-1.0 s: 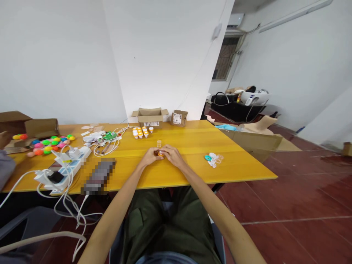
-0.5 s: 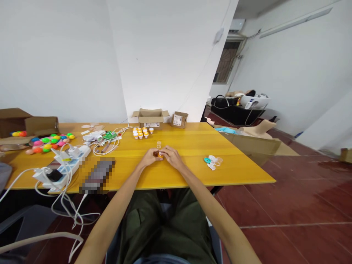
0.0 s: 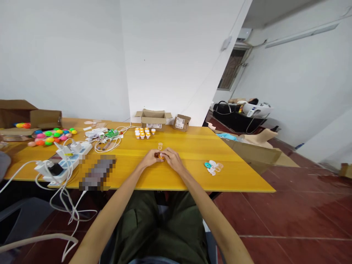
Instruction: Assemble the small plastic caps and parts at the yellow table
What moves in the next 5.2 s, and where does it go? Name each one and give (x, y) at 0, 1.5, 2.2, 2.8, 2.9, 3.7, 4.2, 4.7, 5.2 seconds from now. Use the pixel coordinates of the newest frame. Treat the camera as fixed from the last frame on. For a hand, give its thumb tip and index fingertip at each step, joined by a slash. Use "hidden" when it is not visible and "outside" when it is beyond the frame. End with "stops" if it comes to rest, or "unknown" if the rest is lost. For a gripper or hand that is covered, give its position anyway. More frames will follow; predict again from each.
left hand: (164, 161)/(162, 159) (165, 161)/(163, 158) (164, 161)/(162, 159) (164, 161)/(162, 159) (164, 161)/(162, 159) (164, 153)/(163, 148) stops
right hand: (161, 155)/(157, 155) (161, 153)/(159, 153) (162, 153)/(157, 155) (161, 153)/(158, 156) (161, 153)/(158, 156) (164, 149)/(161, 152) stops

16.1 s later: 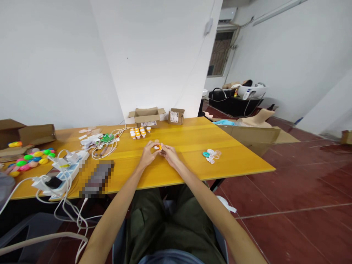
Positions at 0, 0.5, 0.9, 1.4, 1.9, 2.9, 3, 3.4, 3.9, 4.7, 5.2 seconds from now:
small white and orange plastic piece: (158, 147) (158, 147) (157, 146) (157, 146) (158, 148) (158, 146) (158, 146) (164, 142) (163, 142) (161, 145) (160, 144)
left hand: (161, 150)/(161, 145) (160, 150)/(160, 145) (160, 148)/(159, 146) (160, 149)/(160, 146) (160, 150)/(161, 145) (160, 148)/(160, 145) (161, 149)/(160, 143) (155, 148)/(154, 138) (157, 144)/(155, 142) stops
right hand: (160, 144)/(158, 148) (160, 144)/(158, 147) (158, 146)/(159, 147) (158, 146)/(159, 146) (159, 144)/(158, 148) (159, 146)/(160, 146) (160, 145)/(161, 146) (165, 142)/(166, 142) (165, 141)/(166, 141) (160, 144)/(162, 144) (159, 146)/(160, 144)

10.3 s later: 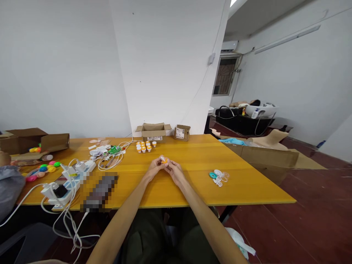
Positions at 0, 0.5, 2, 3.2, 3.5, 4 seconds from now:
clear plastic cap: (162, 158) (162, 159) (163, 165) stops

